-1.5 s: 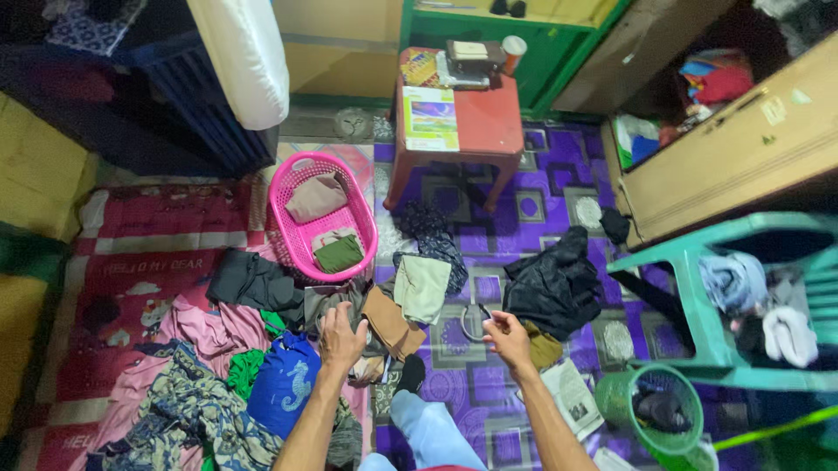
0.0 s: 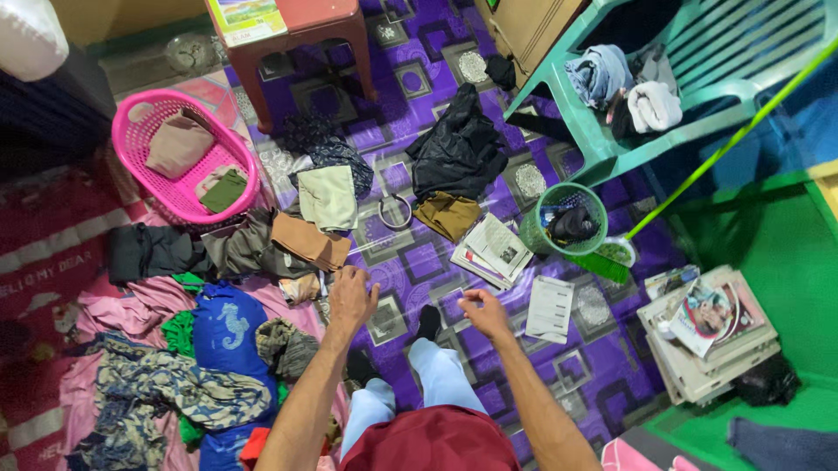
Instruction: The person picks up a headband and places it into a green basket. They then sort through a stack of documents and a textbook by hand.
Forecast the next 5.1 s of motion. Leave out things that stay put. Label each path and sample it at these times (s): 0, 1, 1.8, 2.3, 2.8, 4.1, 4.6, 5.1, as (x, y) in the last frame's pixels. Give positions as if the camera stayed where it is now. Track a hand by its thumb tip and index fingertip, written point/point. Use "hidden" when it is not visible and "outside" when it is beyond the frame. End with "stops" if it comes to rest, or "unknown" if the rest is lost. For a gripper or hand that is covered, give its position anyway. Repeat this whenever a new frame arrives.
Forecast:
pale pink headband: (394, 211) (394, 211) (394, 211) (402, 214) (406, 210) (431, 228) (408, 201) (382, 229)
left hand: (377, 285)/(367, 277) (386, 246)/(377, 239) (388, 234)/(382, 228) (391, 234)/(384, 228) (395, 227)/(389, 220) (404, 226)/(405, 231) (361, 207)/(384, 206) (332, 231)/(349, 246)
right hand: (460, 302)/(465, 295) (450, 262)/(456, 257) (414, 235)/(418, 224) (414, 234)/(412, 231) (416, 230)/(417, 228) (456, 230)/(452, 233) (448, 216)/(434, 219) (435, 225)/(419, 235)

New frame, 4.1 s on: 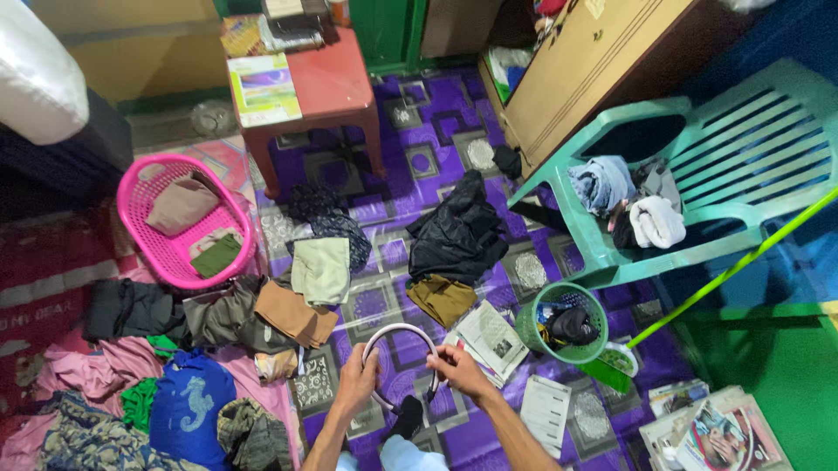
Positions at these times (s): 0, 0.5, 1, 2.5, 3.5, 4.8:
pale pink headband: (399, 362) (361, 363) (314, 415) (243, 468) (260, 470) (257, 452)
left hand: (376, 350)/(377, 353) (324, 347)/(349, 346) (285, 382)/(300, 400) (300, 461)/(318, 438) (298, 437)/(292, 426) (297, 430)/(298, 414)
right hand: (429, 359)/(427, 359) (417, 355)/(405, 353) (400, 371)/(383, 377) (365, 403)/(339, 405) (328, 430)/(324, 408) (329, 434)/(324, 410)

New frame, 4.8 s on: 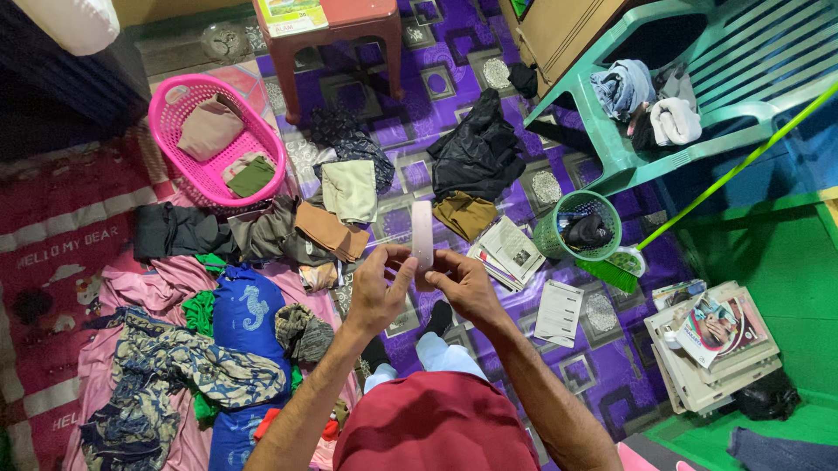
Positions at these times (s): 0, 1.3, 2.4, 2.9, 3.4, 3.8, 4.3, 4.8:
pale pink headband: (422, 238) (403, 269) (538, 309) (630, 338) (682, 347) (700, 317) (702, 277) (708, 250)
left hand: (413, 261)/(407, 254) (384, 258)/(386, 263) (501, 315)/(501, 317) (604, 356)/(595, 344) (652, 363)/(638, 337) (675, 326)/(660, 308) (681, 288)/(667, 270) (681, 259)/(662, 254)
right hand: (429, 276)/(420, 260) (435, 300)/(419, 285) (564, 356)/(563, 341) (661, 382)/(663, 357) (715, 390)/(712, 371) (738, 348)/(730, 334) (738, 304)/(728, 291) (747, 268)/(737, 257)

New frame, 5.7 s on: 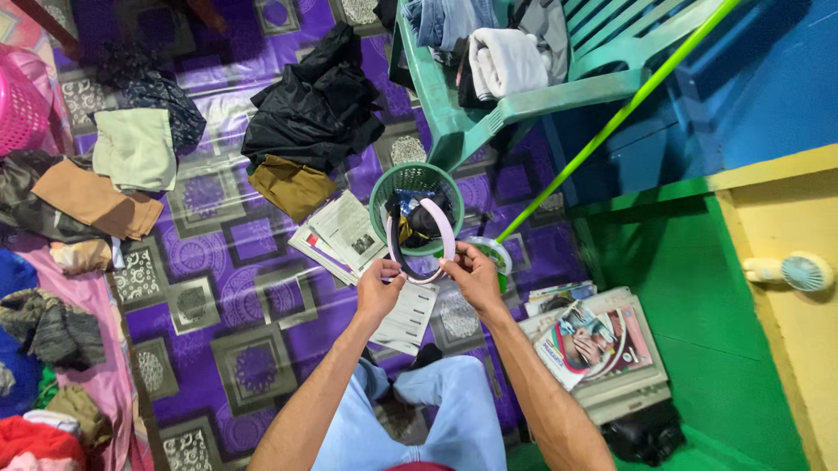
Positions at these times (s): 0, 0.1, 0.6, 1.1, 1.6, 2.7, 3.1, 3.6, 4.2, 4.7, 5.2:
pale pink headband: (422, 241) (416, 235) (409, 223) (408, 224) (398, 218) (389, 214) (391, 220) (392, 216) (392, 212) (392, 212) hidden
left hand: (403, 275)/(396, 267) (401, 269)/(395, 259) (400, 249)/(395, 241) (401, 247)/(399, 240) (391, 239)/(379, 216) (393, 237)/(380, 216) (394, 237)/(379, 216) (368, 243)/(352, 221) (327, 259)/(308, 242) (304, 264)/(295, 254) (295, 267)/(289, 259)
right hand: (442, 262)/(445, 246) (435, 255)/(438, 240) (422, 234)/(424, 221) (416, 231)/(418, 220) (398, 229)/(405, 218) (395, 224)/(397, 217) (403, 226)/(408, 219) (389, 230)/(389, 223) (363, 251)/(363, 240) (354, 258)/(359, 246) (352, 265)/(353, 258)

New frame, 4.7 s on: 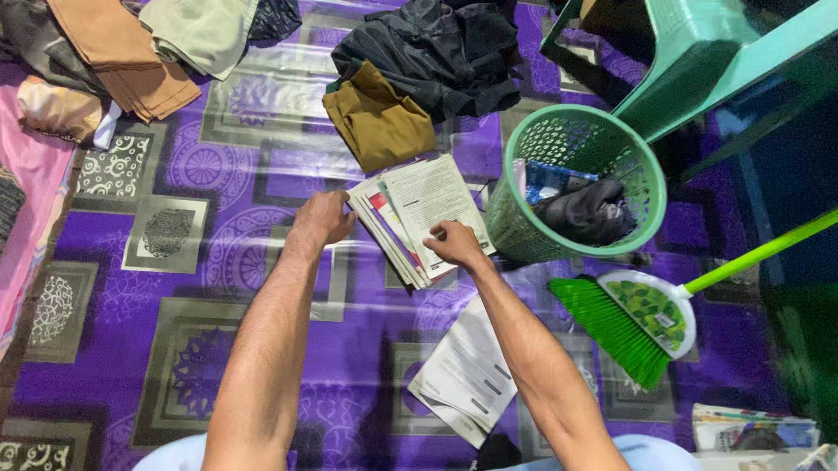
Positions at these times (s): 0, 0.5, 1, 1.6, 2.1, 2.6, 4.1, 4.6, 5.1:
bundle of printed pages with a photo: (435, 209) (435, 209) (435, 209) (442, 209) (412, 199) (387, 214) (308, 210) (267, 245) (198, 269)
left hand: (356, 216)/(348, 199) (340, 217)/(336, 206) (339, 227)/(337, 220) (363, 236)/(362, 229) (397, 221)/(387, 231) (383, 203)/(390, 211) (287, 198)/(309, 194) (244, 240)/(242, 230) (175, 278)/(160, 268)
right hand: (425, 243)/(435, 232) (413, 259)/(416, 251) (412, 257)/(420, 244) (428, 246)/(431, 247) (413, 234)/(417, 239) (391, 229)/(411, 222) (359, 218)/(355, 213) (309, 231)/(312, 228) (235, 252)/(242, 247)

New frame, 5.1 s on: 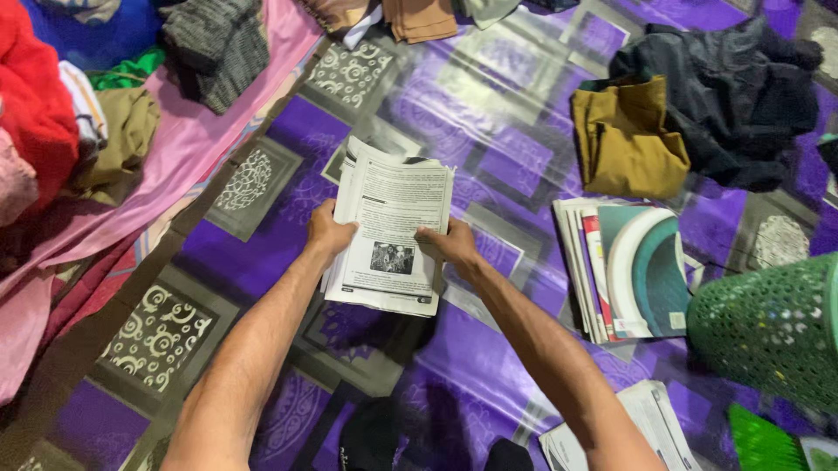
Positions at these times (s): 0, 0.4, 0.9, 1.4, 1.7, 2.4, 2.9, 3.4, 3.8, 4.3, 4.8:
bundle of printed pages with a photo: (392, 232) (346, 227) (343, 230) (345, 239) stops
textbook with teal and red covers: (643, 271) (643, 271) (643, 271) (643, 271) (643, 271) (643, 271) (646, 275) (637, 272) (643, 288) (645, 252) (617, 244)
left hand: (357, 225)/(347, 207) (318, 228)/(303, 214) (319, 234)/(291, 206) (410, 217)/(398, 194) (476, 234)/(473, 208) (504, 266)/(501, 249) (507, 277)/(504, 259) (524, 274)/(522, 253) (531, 285)/(527, 267) (540, 262)/(538, 258) (547, 223)/(555, 232)
right hand: (420, 229)/(422, 226) (378, 224)/(381, 217) (399, 227)/(416, 197) (486, 222)/(501, 197) (552, 242)/(566, 217) (583, 297)/(586, 287) (591, 298)/(596, 294) (644, 291)/(652, 287) (670, 268)/(677, 262) (677, 258)/(672, 263) (668, 275)/(662, 269)

